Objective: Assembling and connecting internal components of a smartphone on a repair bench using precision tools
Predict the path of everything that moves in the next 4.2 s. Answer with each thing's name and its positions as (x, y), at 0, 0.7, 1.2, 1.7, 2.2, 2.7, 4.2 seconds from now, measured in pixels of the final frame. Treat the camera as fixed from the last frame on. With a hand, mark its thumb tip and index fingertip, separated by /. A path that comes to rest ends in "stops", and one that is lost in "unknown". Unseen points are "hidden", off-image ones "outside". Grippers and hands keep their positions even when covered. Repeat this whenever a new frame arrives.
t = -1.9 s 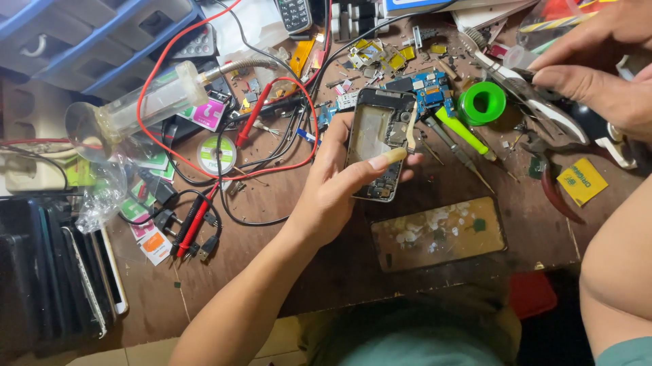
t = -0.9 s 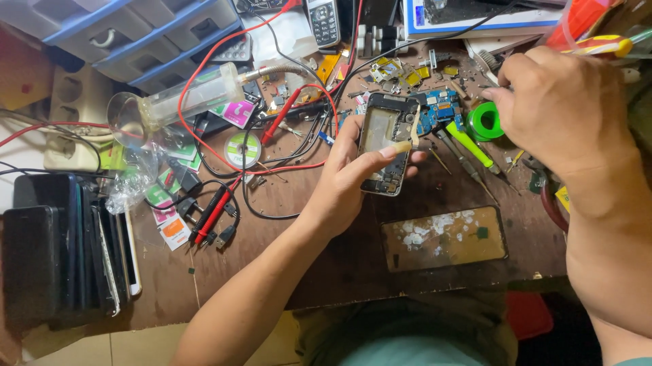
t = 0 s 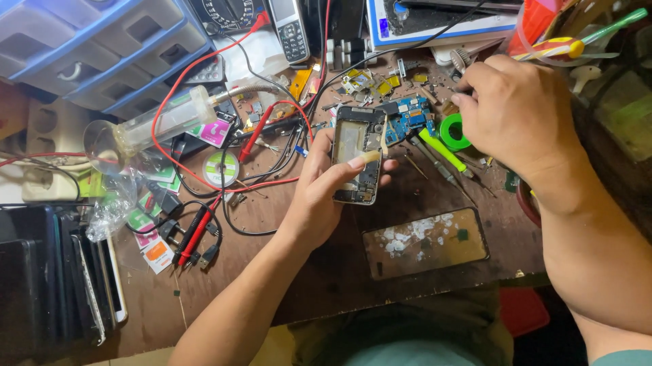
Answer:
opened smartphone chassis: (358, 156) (374, 164) (371, 164) (385, 170) (384, 171) (384, 173) (375, 163)
metal tweezers: hidden (503, 54) (492, 85) (481, 99) (473, 105) (452, 87) (467, 83)
left hand: (360, 159)/(362, 130) (375, 170)/(371, 146) (382, 169)/(364, 146) (399, 180)/(375, 156) (401, 181)/(377, 156) (400, 185)/(381, 159) (372, 152)/(376, 146)
right hand: (460, 95)/(468, 87) (516, 65)/(508, 47) (527, 68)/(518, 49) (433, 114)/(468, 88) (423, 118)/(453, 96) (434, 106)/(448, 80) (440, 103)/(451, 79)

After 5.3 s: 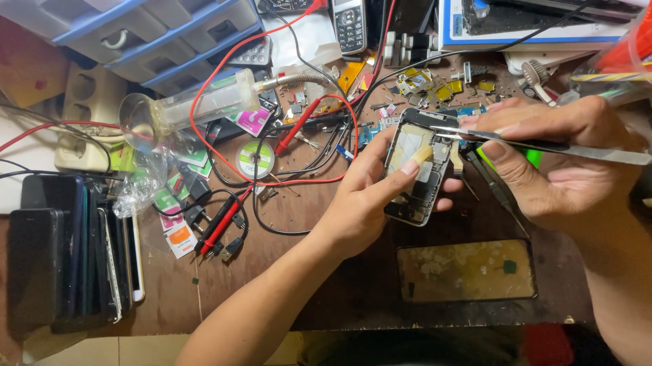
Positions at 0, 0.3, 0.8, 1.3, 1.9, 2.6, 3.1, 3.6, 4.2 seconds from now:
opened smartphone chassis: (419, 167) (417, 165) (416, 167) (413, 169) (411, 168) (410, 158) (413, 162) (412, 164) (404, 161)
metal tweezers: (540, 146) (540, 144) (536, 151) (536, 134) (533, 129) (535, 147) (530, 150) (529, 150) (519, 156)
left hand: (415, 167)/(420, 136) (412, 166)/(423, 130) (412, 165)/(422, 128) (410, 166)/(422, 129) (408, 164)/(421, 129) (411, 162)/(413, 120) (417, 163)/(423, 134) (413, 161)/(422, 130) (402, 156)/(419, 131)
right hand: (485, 143)/(486, 142) (484, 143)/(498, 136) (484, 151)/(504, 135) (488, 137)/(524, 122) (485, 135)/(523, 120) (475, 147)/(482, 136) (477, 144)/(481, 142) (480, 147)/(484, 151) (473, 157)/(510, 143)

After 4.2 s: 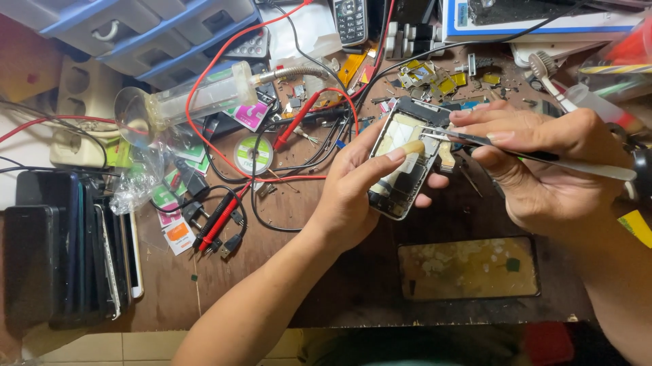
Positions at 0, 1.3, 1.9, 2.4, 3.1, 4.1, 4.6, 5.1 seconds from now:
opened smartphone chassis: (406, 158) (410, 157) (413, 162) (416, 161) (418, 166) (376, 145) (369, 143) (369, 144)
metal tweezers: (528, 153) (537, 135) (532, 146) (530, 154) (549, 135) (480, 121) (472, 105) (511, 123)
left hand: (405, 153)/(423, 126) (411, 154)/(409, 116) (423, 165)/(420, 116) (426, 169)/(422, 116) (423, 168)/(417, 123) (378, 134)/(374, 104) (371, 131)/(373, 107) (373, 131)/(374, 107)
right hand: (480, 153)/(518, 139) (493, 135)/(502, 132) (491, 146)/(496, 147) (478, 153)/(482, 158) (528, 127)/(519, 135) (498, 95)/(460, 92) (503, 83)/(468, 75) (469, 128)/(478, 130)

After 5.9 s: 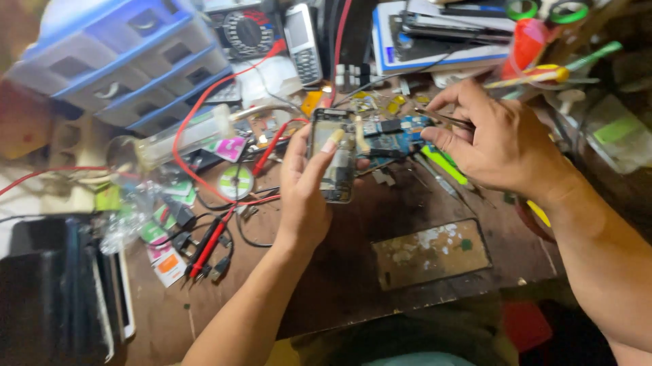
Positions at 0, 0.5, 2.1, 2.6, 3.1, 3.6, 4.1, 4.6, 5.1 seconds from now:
opened smartphone chassis: (332, 156) (340, 159) (366, 171) (365, 173) (366, 174) (364, 172) (367, 177) (365, 175) (359, 167)
metal tweezers: (453, 121) (526, 141) (505, 181) stops
white and black toothbrush: (438, 93) (438, 93) hidden hidden (462, 127) (443, 116) (425, 120) (493, 113) (523, 138)
left hand: (331, 145)/(324, 126) (343, 151)/(337, 129) (378, 173)/(364, 150) (373, 168)/(357, 155) (379, 170)/(362, 155) (377, 166)/(358, 152) (380, 170)/(360, 160) (377, 169)/(357, 157) (373, 161)/(351, 151)
right hand: (431, 137)/(439, 107) (540, 154)/(538, 140) unknown

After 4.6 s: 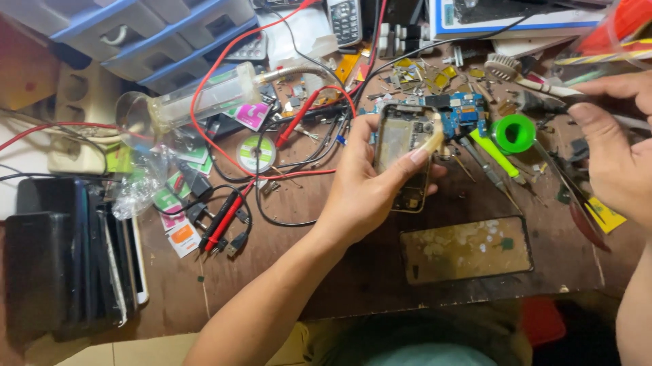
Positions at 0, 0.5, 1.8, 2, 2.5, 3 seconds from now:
opened smartphone chassis: (404, 158) (399, 148) (421, 163) (428, 165) stops
metal tweezers: (560, 175) (560, 175) (604, 87) (575, 106) (549, 130) (534, 137)
white and black toothbrush: (570, 96) (590, 130) hidden hidden (596, 105) (596, 105)
left hand: (421, 153)/(397, 136) (419, 143)/(392, 128) (439, 159)/(414, 143) (445, 162)/(415, 147) (447, 165)/(423, 145) (445, 167)/(426, 141)
right hand: (580, 100)/(588, 89) (604, 140)/(621, 131) (565, 96)/(586, 77) (536, 115)/(572, 93) (489, 136)/(516, 120) (480, 135)/(505, 120)

